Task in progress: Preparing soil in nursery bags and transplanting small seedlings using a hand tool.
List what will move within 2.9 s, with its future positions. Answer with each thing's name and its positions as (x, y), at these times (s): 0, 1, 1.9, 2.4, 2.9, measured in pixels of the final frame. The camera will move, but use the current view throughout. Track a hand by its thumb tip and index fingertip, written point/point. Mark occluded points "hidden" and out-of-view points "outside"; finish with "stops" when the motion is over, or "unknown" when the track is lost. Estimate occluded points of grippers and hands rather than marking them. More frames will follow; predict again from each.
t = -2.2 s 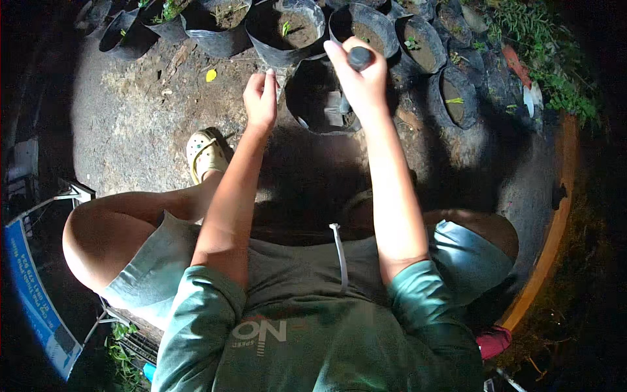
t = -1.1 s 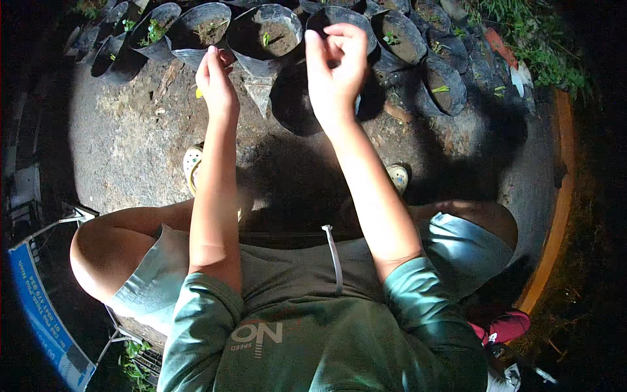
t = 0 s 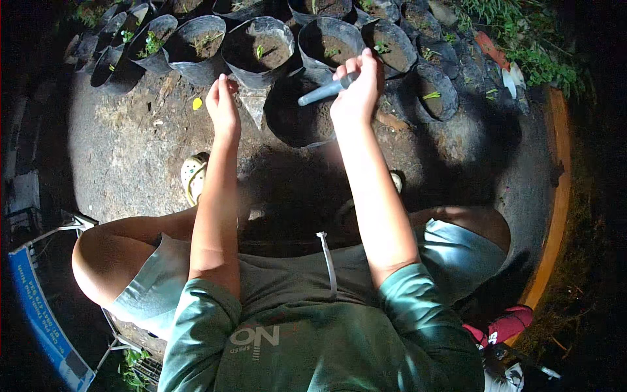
small hand hoe with grey-blue handle: (328, 90) (347, 86) (348, 84) (322, 78) (286, 79)
left hand: (222, 76)/(235, 86) (221, 82)/(233, 90) (265, 108)/(258, 113) (268, 113)/(263, 119) (266, 114)/(262, 123)
right hand: (371, 50)/(364, 59) (411, 48)/(414, 48) (382, 35)/(393, 45) (322, 16)/(331, 19) (254, 54)/(258, 52)

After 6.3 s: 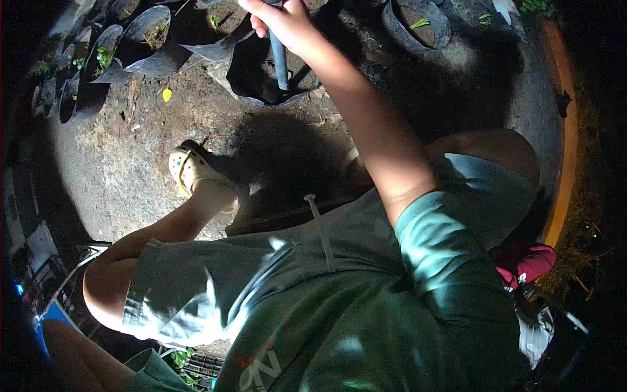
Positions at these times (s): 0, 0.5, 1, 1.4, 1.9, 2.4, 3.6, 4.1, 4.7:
small hand hoe with grey-blue handle: (277, 49) (280, 51) (284, 56) (283, 43) (280, 42) (304, 30) (386, 23) (368, 51) (371, 46)
black nursery bag of soil: (271, 71) (271, 71) (271, 71) (267, 67) (269, 68) (275, 62) (275, 62) (273, 83) (271, 82)
right hand: outside outside (229, 7)/outside (239, 9)/outside outside outside outside outside (281, 91)/(283, 84)

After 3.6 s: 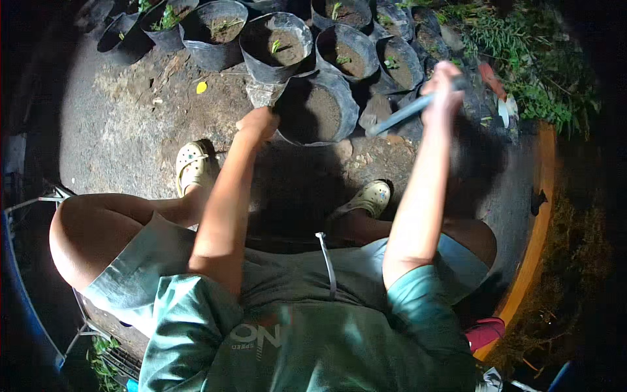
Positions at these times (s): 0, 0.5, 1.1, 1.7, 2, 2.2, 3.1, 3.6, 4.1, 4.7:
small hand hoe with grey-blue handle: (409, 110) (385, 127) (389, 124) stops
black nursery bag of soil: (315, 109) (305, 125) stops
left hand: (274, 114)/(267, 117) (277, 179)/(267, 175) (285, 150)/(289, 138) (282, 153)/(285, 139) (283, 152)/(287, 140) (283, 154)/(287, 143) stops
right hand: (449, 69)/(449, 69) (394, 82)/(407, 72) (302, 133)/(304, 128) (304, 142)/(303, 126) (299, 149)/(294, 141) (300, 148)/(298, 141) (304, 150)/(303, 143) (304, 150)/(302, 146) (305, 156)/(305, 154) (304, 158)/(305, 156)

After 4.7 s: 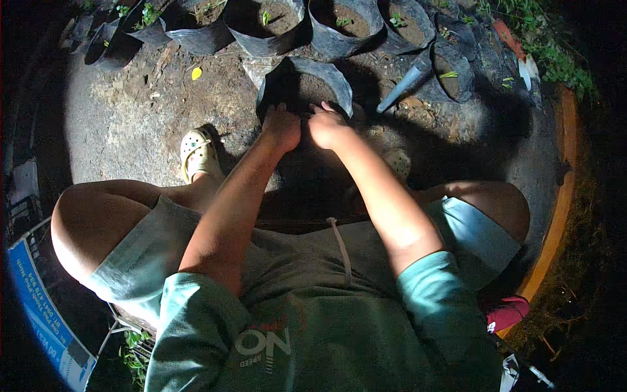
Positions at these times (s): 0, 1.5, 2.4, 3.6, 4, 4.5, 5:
right hand: (314, 129)/(315, 128) (314, 128)/(316, 128) (315, 125)/(317, 126) (317, 121)/(316, 117) (318, 121)/(315, 116) (316, 123)/(313, 120) (308, 112)/(300, 108)

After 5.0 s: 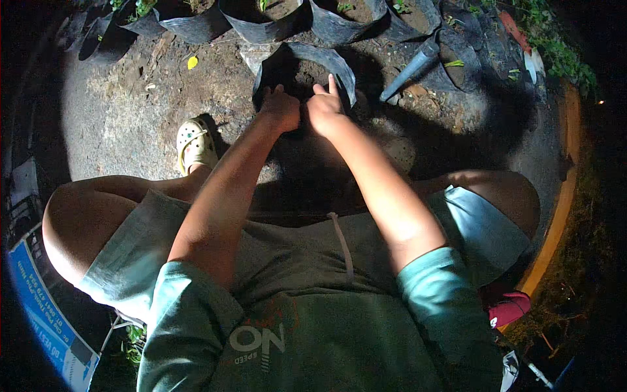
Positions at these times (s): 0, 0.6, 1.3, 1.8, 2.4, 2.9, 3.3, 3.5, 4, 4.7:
right hand: (308, 100)/(300, 95) (315, 109)/(317, 114) (315, 112)/(320, 117) (311, 106)/(314, 112) (314, 112)/(311, 111) (308, 101)/(305, 95) (312, 91)/(308, 92) (307, 100)/(305, 94) (311, 112)/(313, 114) (313, 117)/(316, 119)

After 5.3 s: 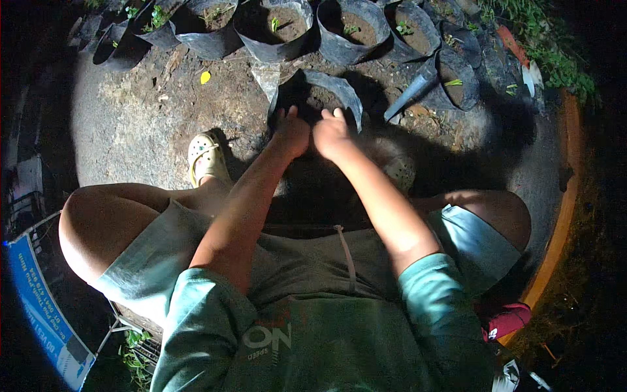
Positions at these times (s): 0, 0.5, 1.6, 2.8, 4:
left hand: (301, 136)/(299, 133) (300, 129)/(303, 127) (305, 127)/(303, 123) (304, 136)/(302, 133) (312, 144)/(304, 135)

